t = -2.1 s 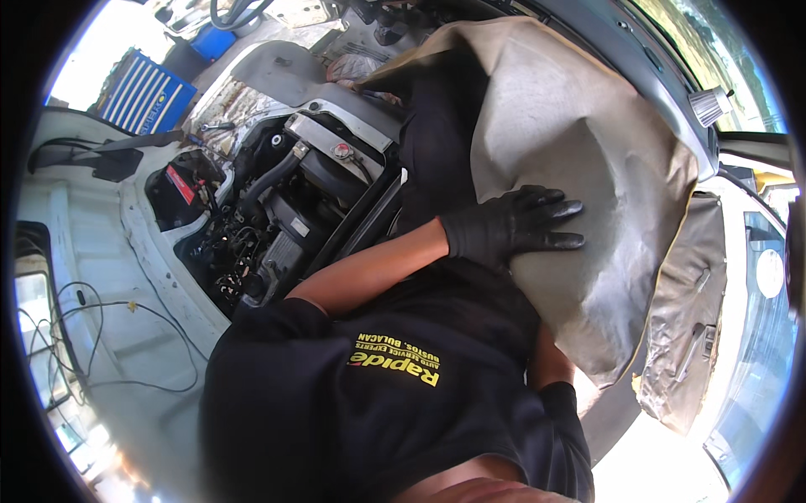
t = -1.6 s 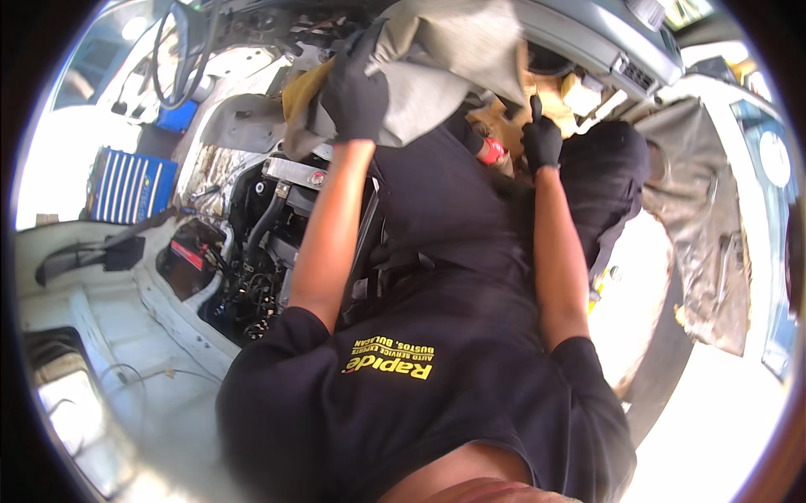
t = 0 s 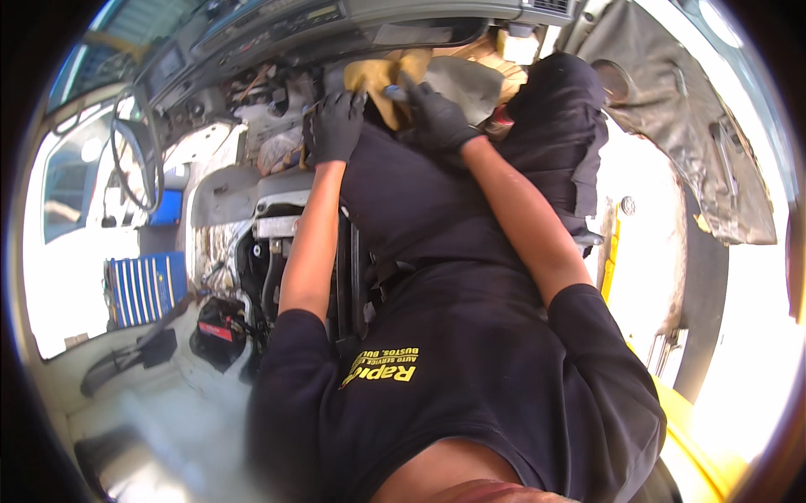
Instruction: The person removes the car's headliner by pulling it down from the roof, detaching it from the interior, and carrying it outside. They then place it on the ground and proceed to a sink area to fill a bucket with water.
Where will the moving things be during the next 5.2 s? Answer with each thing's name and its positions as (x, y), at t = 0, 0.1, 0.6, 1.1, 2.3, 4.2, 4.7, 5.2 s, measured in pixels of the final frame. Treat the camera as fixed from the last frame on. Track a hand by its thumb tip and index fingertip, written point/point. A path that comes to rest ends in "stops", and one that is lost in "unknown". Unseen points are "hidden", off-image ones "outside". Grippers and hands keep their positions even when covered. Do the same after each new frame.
grey headliner sheet with yellow foam backing: (422, 83) (434, 80) (440, 70) (604, 38) (652, 233) stops
screwdriver with blue and black handle: (395, 93) (390, 94) (424, 56) hidden hidden hidden hidden (583, 65)
left hand: (359, 94)/(350, 94) (369, 101)/(363, 100) (369, 121)/(365, 105) (379, 116)/(378, 100) (369, 149)/(385, 128) (145, 73)/(151, 42) (164, 95)/(162, 76) (430, 146)/(433, 108)
right hand: (404, 130)/(404, 72) (401, 127)/(399, 72) (426, 74)/(431, 61) unknown

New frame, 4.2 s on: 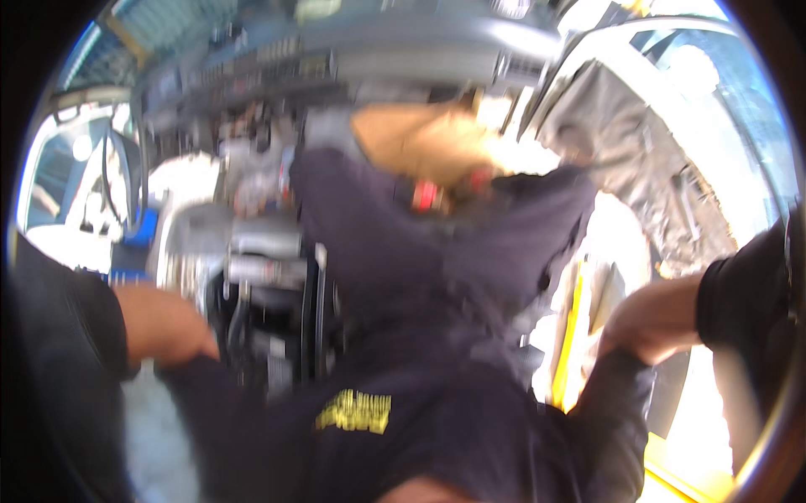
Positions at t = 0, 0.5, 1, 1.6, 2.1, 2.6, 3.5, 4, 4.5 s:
screwdriver with blue and black handle: hidden hidden (537, 135) (462, 165) (447, 178) (484, 165) (462, 187) (450, 192) (451, 184)
left hand: (148, 123)/(155, 90) (160, 141)/(159, 118) (389, 217)/(395, 182) (302, 166)/(299, 159) (324, 159)/(317, 151) (441, 221)/(431, 217) (424, 177)/(427, 177) (445, 200)/(444, 195) (435, 196)/(435, 186)

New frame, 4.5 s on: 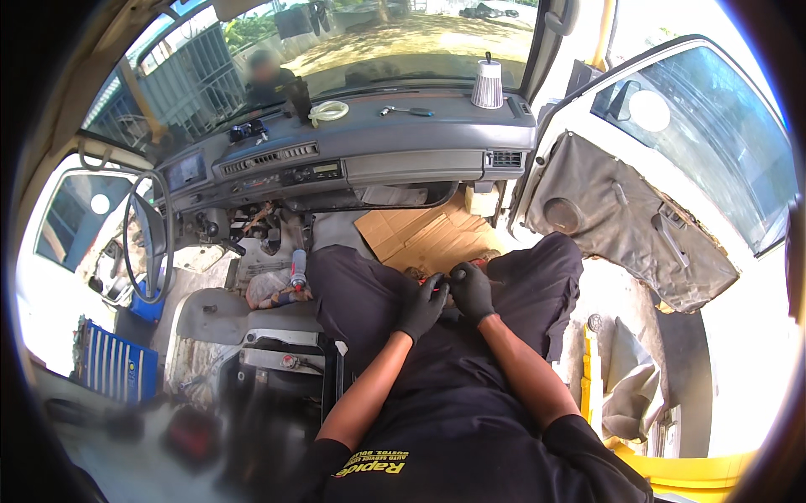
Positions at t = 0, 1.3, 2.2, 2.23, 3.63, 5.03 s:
screwdriver with blue and black handle: (458, 274) (476, 263) (439, 163) (438, 167) hidden (398, 192)
grey glove box lid: (413, 167) (413, 167) (408, 194) (406, 194) (400, 199) (402, 193)
left hand: (445, 286)/(444, 277) (420, 244)/(426, 246) (406, 203)/(409, 192) (408, 210)/(412, 198) (412, 215)/(417, 202) (436, 192)/(455, 205)
right hand: (451, 276)/(455, 273) (462, 256)/(468, 258) (435, 162)/(444, 151) (437, 168)/(445, 157) (432, 168)/(428, 164) (410, 189)/(409, 189)

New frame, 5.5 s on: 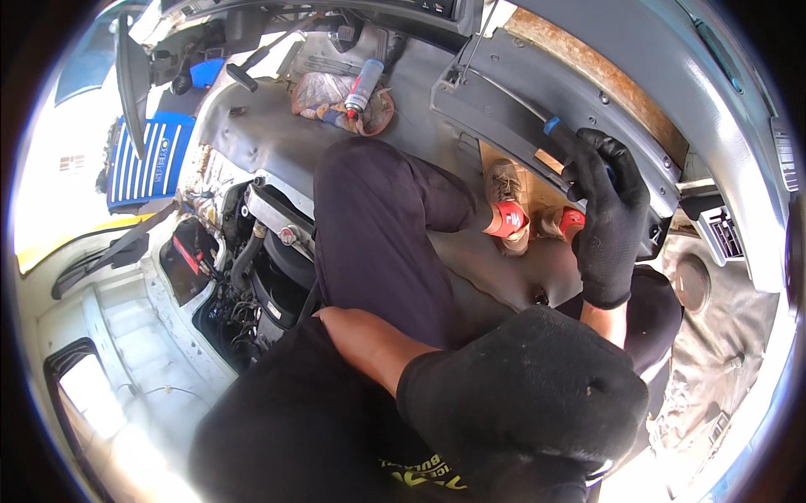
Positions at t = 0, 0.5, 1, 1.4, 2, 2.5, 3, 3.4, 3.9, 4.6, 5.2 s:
screwdriver with blue and black handle: (554, 128) (553, 127) (569, 130) (564, 133) (585, 126) (586, 137) hidden hidden hidden hidden hidden
grey glove box lid: (554, 126) (550, 124) (553, 127) (552, 128) (558, 116) (555, 100) (554, 102) (556, 99) (552, 98) (556, 97) (550, 94)
left hand: outside/(539, 477) (522, 481)/(540, 443) (507, 463)/(530, 423) (493, 423)/(513, 378) (556, 150)/(554, 136) (581, 136)/(573, 114) (590, 149)/(573, 130) (591, 147)/(575, 132) stops
right hand: (584, 161)/(581, 138) (578, 158)/(577, 133) (587, 192)/(590, 132) (588, 192)/(585, 135) (597, 166)/(612, 134) (596, 165)/(594, 142) (615, 162)/(617, 154) (614, 162)/(617, 156) (607, 156)/(610, 150) (614, 160)/(617, 153) (607, 155)/(612, 150)

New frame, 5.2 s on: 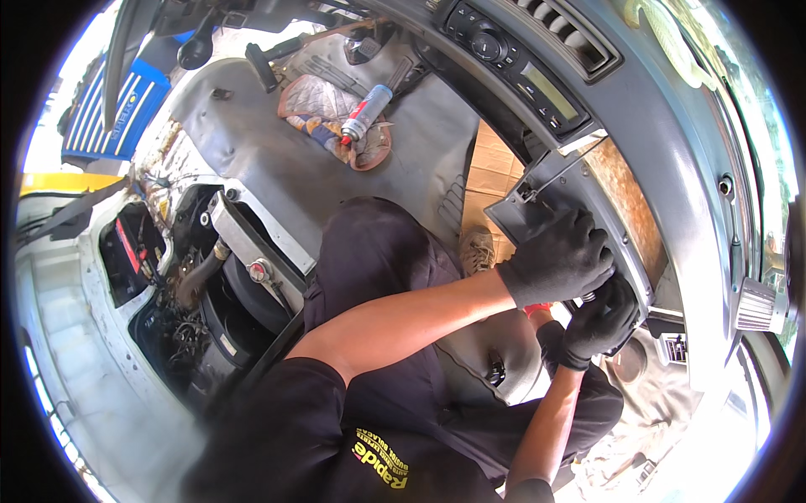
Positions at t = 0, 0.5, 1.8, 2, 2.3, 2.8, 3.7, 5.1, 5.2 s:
grey glove box lid: (579, 214) (580, 215) (577, 221) (579, 244) (577, 239) (575, 241) (582, 240) (573, 268) (570, 265)
left hand: (605, 271)/(591, 256) (605, 271)/(592, 256) (610, 253)/(615, 239) (582, 179)/(588, 160) (549, 138)/(530, 99) (523, 136)/(536, 113) (592, 282)/(607, 282) (587, 235)/(612, 170) (582, 230)/(609, 158)
right hand: (610, 282)/(615, 280) (610, 282)/(614, 280) (604, 285)/(613, 281) (606, 284)/(612, 279) (605, 287)/(610, 281) (606, 288)/(611, 280) (593, 285)/(612, 278) (597, 279)/(615, 273) (599, 279)/(616, 274)

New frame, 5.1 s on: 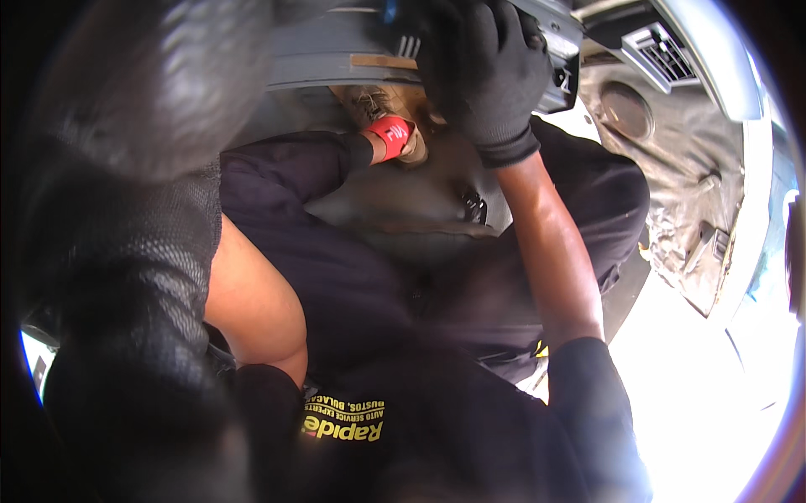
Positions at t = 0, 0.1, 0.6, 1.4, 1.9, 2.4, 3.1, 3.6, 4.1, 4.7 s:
grey glove box lid: (371, 38) (366, 38) (414, 29) (346, 3) outside outside outside outside outside outside
right hand: (432, 22)/outside (439, 21)/outside (433, 34)/(434, 5) (435, 31)/(450, 3) (448, 33)/(458, 10) (455, 33)/(460, 11) stops

